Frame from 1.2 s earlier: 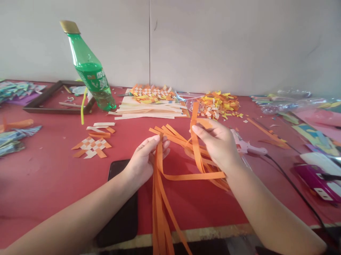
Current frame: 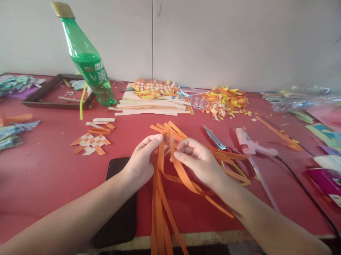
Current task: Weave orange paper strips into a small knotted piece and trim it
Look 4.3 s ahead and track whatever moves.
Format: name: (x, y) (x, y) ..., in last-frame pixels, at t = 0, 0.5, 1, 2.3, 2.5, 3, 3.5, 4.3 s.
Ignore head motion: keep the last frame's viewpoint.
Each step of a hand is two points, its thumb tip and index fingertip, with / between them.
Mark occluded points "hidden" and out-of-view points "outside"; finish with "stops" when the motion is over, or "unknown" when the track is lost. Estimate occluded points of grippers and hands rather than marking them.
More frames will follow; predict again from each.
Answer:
orange paper strip: (182, 174) (175, 179) (177, 185) (173, 185) hidden hidden hidden hidden
left hand: (163, 136)/(162, 139) (162, 136)/(162, 139) (163, 135)/(164, 138) (172, 141)/(170, 145) (168, 139)/(167, 142) (171, 143)/(169, 148) (173, 145)/(171, 149) (175, 146)/(173, 149)
right hand: (175, 151)/(181, 150) (170, 154)/(177, 155) (175, 155)/(183, 157) (166, 153)/(178, 155) (175, 149)/(184, 149) (193, 133)/(194, 124) (182, 142)/(185, 138) (179, 147)/(177, 144)

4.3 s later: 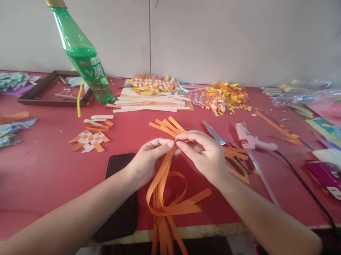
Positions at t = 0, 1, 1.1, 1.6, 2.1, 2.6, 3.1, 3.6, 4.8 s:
bundle of orange paper strips: (159, 191) (160, 192) (160, 192) (156, 196) (169, 177) (176, 174) (185, 181) (212, 176) (191, 178)
left hand: (174, 142)/(172, 145) (174, 142)/(174, 148) (175, 143)/(174, 148) (181, 146)/(183, 155) (181, 162)/(191, 166) (186, 174)/(193, 167) outside/(209, 215) (162, 155)/(187, 144) (201, 175)/(200, 191)
right hand: (178, 142)/(176, 140) (180, 144)/(173, 144) (180, 145)/(174, 143) (184, 138)/(182, 139) (208, 119)/(205, 119) (214, 117)/(212, 117) (222, 115)/(218, 116) (277, 107)/(266, 115) (210, 81)/(211, 90)

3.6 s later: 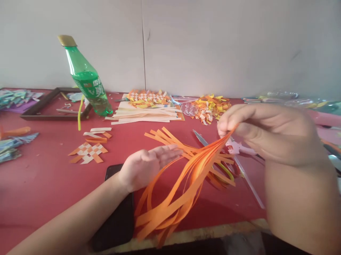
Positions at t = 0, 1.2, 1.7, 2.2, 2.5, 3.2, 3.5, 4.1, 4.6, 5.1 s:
bundle of orange paper strips: (192, 177) (178, 181) (171, 190) (171, 175) (161, 184) (157, 184) (159, 187) (163, 169) (165, 155) (167, 159)
left hand: (154, 162)/(175, 152) (186, 177)/(187, 192) (180, 207)/(183, 222) outside (170, 130)/(167, 132) (170, 132)/(164, 132) (167, 126)/(162, 128) (151, 109)/(143, 115) (147, 106)/(140, 110) (138, 118)/(135, 118)
right hand: (229, 124)/(226, 129) (189, 102)/(191, 109) (183, 111)/(183, 117) (180, 119)/(180, 123) (170, 125)/(170, 130) (166, 125)/(167, 131) (165, 119)/(167, 122) (157, 146)/(163, 142) (156, 146)/(152, 150) (170, 174)/(171, 149)

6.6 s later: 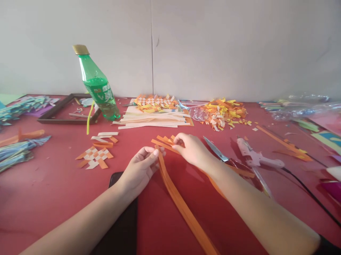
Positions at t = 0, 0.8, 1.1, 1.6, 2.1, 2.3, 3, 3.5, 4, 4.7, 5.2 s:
bundle of orange paper strips: (180, 202) (180, 200) (180, 201) (180, 201) (180, 201) (180, 201) (178, 203) (175, 207) (173, 207) (172, 208) (154, 201)
orange paper strip: (210, 178) (180, 179) (180, 180) (182, 179) (183, 180) (183, 181) (184, 190) (185, 197) (185, 199) (185, 198) hidden
left hand: (160, 150)/(155, 153) (156, 148)/(153, 151) (157, 148)/(153, 151) (156, 148)/(152, 152) (156, 147)/(152, 151) (158, 148)/(153, 152) (160, 151)/(156, 156) (163, 154)/(160, 157) (163, 155)/(159, 157) (163, 153)/(160, 155) (171, 162)/(173, 167)
right hand: (174, 146)/(174, 145) (157, 153)/(168, 150) (156, 155)/(167, 151) (157, 153)/(162, 154) (157, 155)/(163, 155) (158, 154)/(164, 154) (161, 148)/(157, 144) (163, 147)/(157, 146) (164, 148)/(155, 147) (164, 147)/(158, 148) (177, 132)/(171, 132)

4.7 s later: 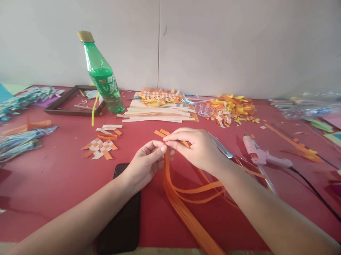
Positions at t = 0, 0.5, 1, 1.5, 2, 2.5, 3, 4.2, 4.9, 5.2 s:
bundle of orange paper strips: (176, 200) (158, 192) (177, 158) (184, 152) (192, 141) (206, 144) (192, 198) (175, 204) (172, 199) (174, 199)
orange paper strip: hidden (202, 193) (202, 193) (202, 193) (202, 193) (202, 193) (202, 193) (202, 193) (197, 194) (193, 195)
left hand: (168, 146)/(165, 148) (175, 156)/(177, 161) (182, 165)/(183, 172) (183, 164)/(178, 178) (183, 164)/(176, 177) (193, 183)/(183, 201) (162, 148)/(162, 155) (165, 146)/(163, 148) (159, 139)/(159, 141) (159, 139)/(156, 142)
right hand: (169, 141)/(163, 141) (183, 125)/(176, 126) (208, 107)/(203, 107) (215, 104)/(209, 104) (226, 102)/(220, 101) (238, 97)/(232, 96) (185, 135)/(183, 137) (171, 135)/(168, 139) unknown

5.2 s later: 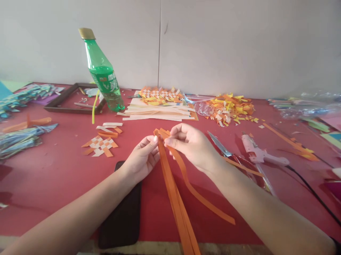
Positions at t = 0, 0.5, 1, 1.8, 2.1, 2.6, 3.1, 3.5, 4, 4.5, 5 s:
bundle of orange paper strips: (174, 195) (172, 198) (173, 196) (173, 201) (169, 198) stops
orange paper strip: (192, 189) (192, 191) (181, 189) (159, 186) hidden hidden hidden hidden hidden hidden hidden
left hand: (159, 137)/(156, 140) (164, 141)/(159, 146) (159, 136)/(158, 140) (153, 134)/(153, 136) (163, 141)/(159, 145) (167, 145)/(164, 149) (166, 144)/(164, 149) (162, 141)/(159, 144) stops
right hand: (164, 138)/(172, 135) (159, 144)/(175, 140) (160, 153)/(166, 150) (158, 173)/(165, 170) (169, 138)/(171, 140) (166, 139)/(164, 139) (173, 131)/(171, 131) (178, 139)/(180, 136) (177, 145)/(179, 145) (178, 145)/(176, 145) (184, 146)/(181, 143)

